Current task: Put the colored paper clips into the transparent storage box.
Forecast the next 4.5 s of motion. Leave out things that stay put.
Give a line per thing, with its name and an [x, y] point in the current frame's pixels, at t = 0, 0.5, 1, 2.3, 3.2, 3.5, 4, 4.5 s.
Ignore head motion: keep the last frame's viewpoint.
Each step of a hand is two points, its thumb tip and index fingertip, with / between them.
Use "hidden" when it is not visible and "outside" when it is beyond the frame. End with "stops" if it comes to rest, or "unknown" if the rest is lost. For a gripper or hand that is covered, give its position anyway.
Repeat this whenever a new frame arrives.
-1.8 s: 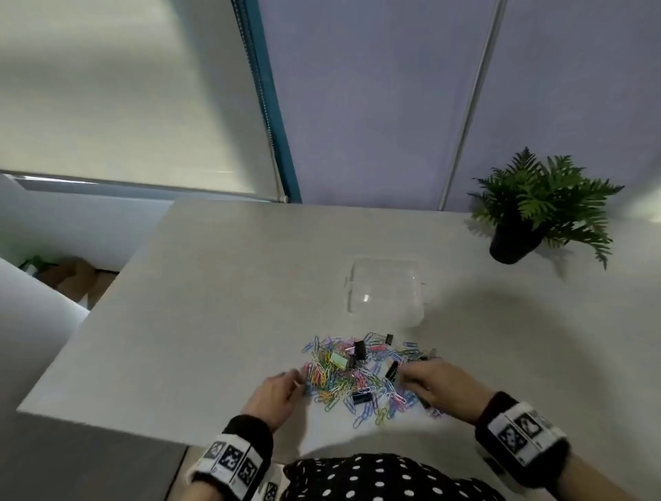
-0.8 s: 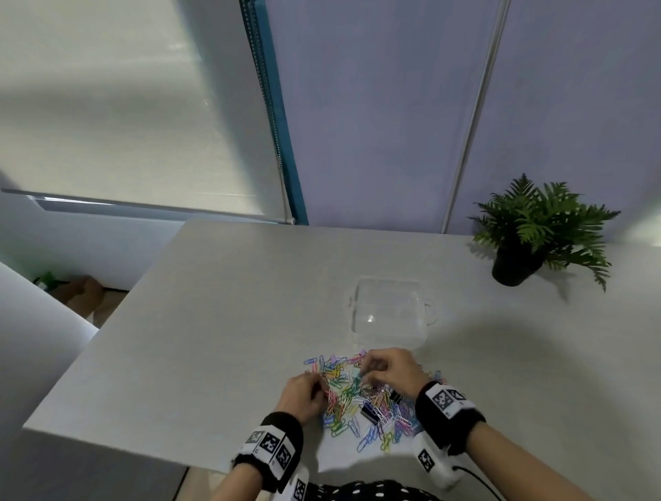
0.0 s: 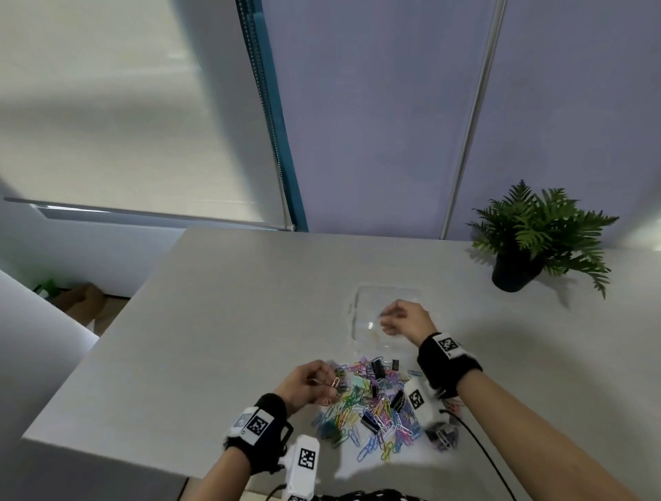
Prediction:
colored paper clips: [374, 409] [394, 397] [401, 398] [369, 406] [400, 397] [398, 395] [395, 400] [375, 407]
left hand: [335, 395]/[334, 382] [352, 331]/[355, 321] [352, 319]/[359, 315] [310, 373]/[313, 368] [350, 309]/[360, 310] [348, 316]/[360, 311] [327, 427]/[323, 385] [326, 407]/[326, 398]
right hand: [385, 321]/[384, 317] [365, 414]/[341, 395] [356, 427]/[345, 412] [380, 355]/[380, 356] [352, 413]/[332, 390] [358, 405]/[335, 394] [340, 402]/[339, 398] [350, 381]/[355, 374]

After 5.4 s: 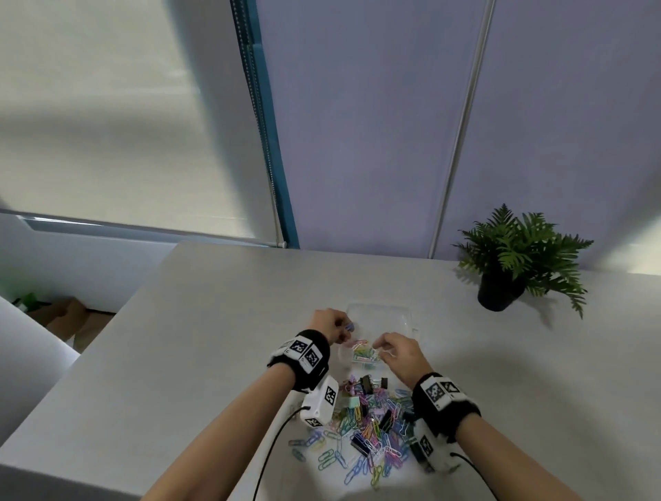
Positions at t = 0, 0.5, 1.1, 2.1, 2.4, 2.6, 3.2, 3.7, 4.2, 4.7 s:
colored paper clips: [370, 432] [359, 437] [384, 418] [391, 417] [386, 418] [362, 436] [371, 431] [383, 418] stops
left hand: [337, 331]/[346, 330] [302, 404]/[314, 398] [315, 425]/[316, 416] [336, 342]/[343, 332] [280, 392]/[293, 388] [288, 443]/[292, 430] [304, 435]/[306, 432] [295, 438]/[297, 432] [310, 369]/[318, 373] [338, 341]/[346, 332]
right hand: [382, 352]/[376, 348] [340, 424]/[334, 405] [331, 420]/[330, 413] [333, 435]/[332, 418] [332, 432]/[334, 427] [333, 410]/[336, 408] [344, 368]/[340, 358] [325, 456]/[319, 432] [325, 436]/[324, 430] [389, 347]/[388, 344]

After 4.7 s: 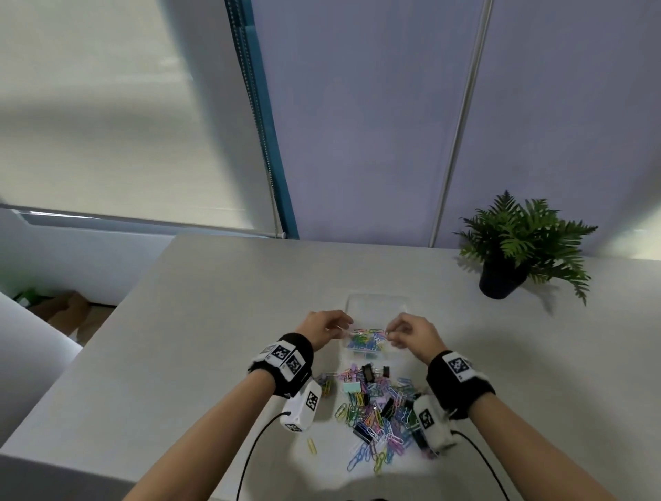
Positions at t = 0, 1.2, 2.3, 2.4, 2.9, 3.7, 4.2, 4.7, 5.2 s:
left hand: [339, 331]/[347, 322] [305, 395]/[313, 391] [315, 342]/[330, 339] [299, 360]/[313, 360] [314, 403]/[303, 379] [309, 406]/[310, 400] [316, 398]/[316, 394] [324, 399]/[328, 396] [319, 388]/[314, 383]
right hand: [391, 336]/[389, 334] [332, 390]/[333, 379] [386, 328]/[383, 324] [380, 330]/[375, 327] [344, 397]/[324, 376] [338, 398]/[341, 393] [374, 332]/[379, 330] [345, 378]/[341, 374] [350, 404]/[344, 397]

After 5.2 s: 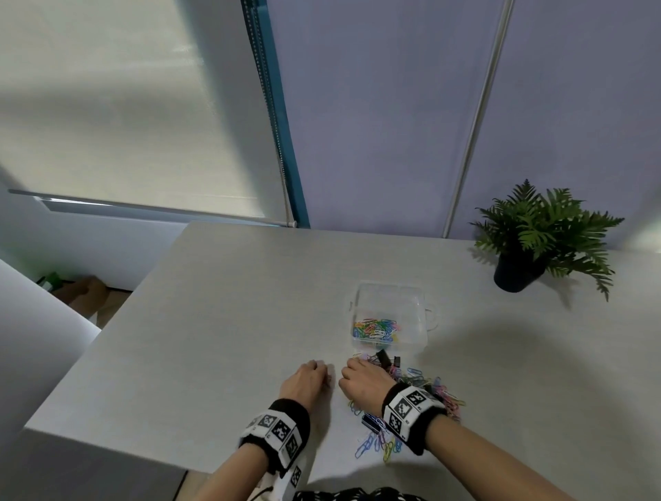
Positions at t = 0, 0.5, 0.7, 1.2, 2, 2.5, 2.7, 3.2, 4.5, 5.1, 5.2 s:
colored paper clips: [393, 405] [390, 416] [388, 406] [388, 406] [401, 389] [386, 402] [388, 402] [397, 399] [403, 392] [397, 390] [396, 389]
black binder clip: [371, 424] [371, 424] [371, 424] [371, 424] [377, 417] [370, 409] stops
left hand: [328, 376]/[323, 371] [343, 312]/[350, 315] [356, 315]/[371, 316] [296, 384]/[312, 389] [374, 437]/[368, 399] [342, 402]/[351, 405] [344, 401]/[349, 408] [359, 422]/[361, 413] [351, 418]/[357, 405] [348, 415]/[351, 402] [346, 412]/[347, 405]
right hand: [359, 393]/[353, 386] [353, 391]/[354, 388] [385, 365]/[385, 363] [395, 322]/[389, 315] [393, 428]/[383, 403] [396, 405]/[398, 406] [397, 396]/[400, 394] [397, 343]/[400, 341] [394, 442]/[376, 412] [392, 417]/[398, 414] [398, 409]/[401, 405]

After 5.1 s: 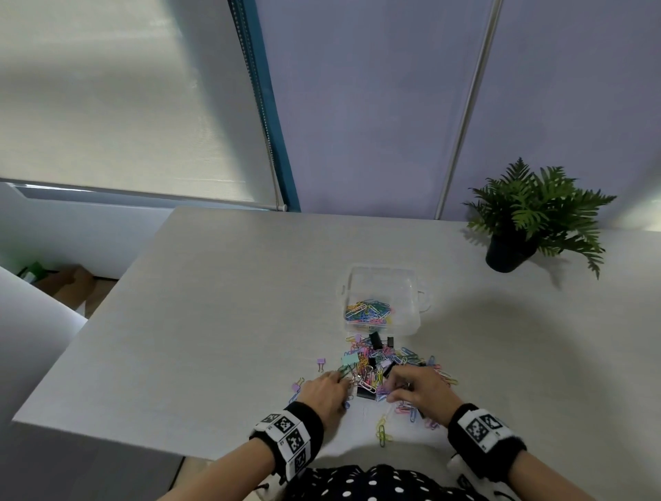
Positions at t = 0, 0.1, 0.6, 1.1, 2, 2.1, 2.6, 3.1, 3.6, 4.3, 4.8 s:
black binder clip: [366, 393] [366, 393] [366, 393] [366, 393] [366, 393] [366, 393] [366, 393] [360, 391] [365, 406] stops
left hand: [342, 397]/[344, 385] [340, 395]/[341, 387] [360, 300]/[360, 297] [305, 335]/[309, 336] [313, 400]/[310, 389] [322, 410]/[321, 402] [337, 411]/[340, 411] [339, 372]/[339, 363] [328, 378]/[330, 374] [351, 302]/[357, 299] [360, 359]/[370, 361]
right hand: [386, 398]/[392, 395] [391, 390]/[394, 387] [394, 297]/[396, 293] [377, 303]/[374, 290] [395, 449]/[387, 430] [392, 437]/[386, 425] [390, 447]/[375, 429] [371, 425]/[372, 417] [376, 300]/[376, 300] [417, 457]/[404, 409] [410, 420]/[404, 406]

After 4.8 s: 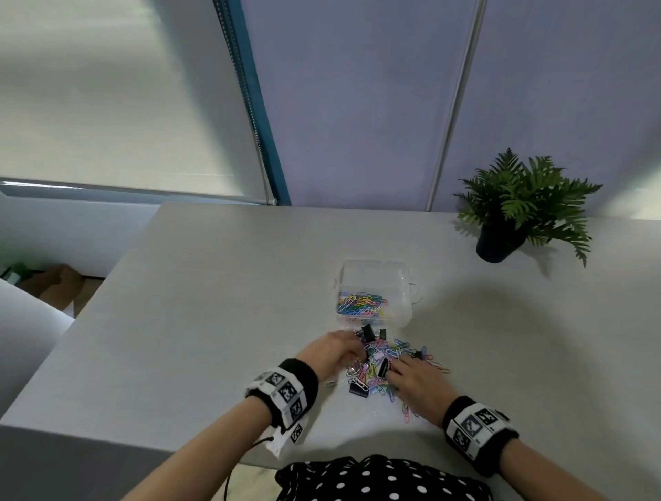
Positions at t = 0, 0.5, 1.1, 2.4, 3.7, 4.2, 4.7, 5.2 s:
left hand: [353, 352]/[363, 353] [356, 366]/[361, 362] [361, 373]/[361, 367] [364, 345]/[373, 339] [356, 349]/[361, 348] [363, 350]/[370, 343] [363, 354]/[368, 346] [354, 315]/[356, 313]
right hand: [404, 410]/[397, 396] [388, 411]/[381, 379] [381, 390]/[384, 384] [375, 329]/[373, 329] [380, 348]/[387, 343] [383, 296]/[388, 292] [381, 310]/[378, 307] [386, 351]/[375, 339]

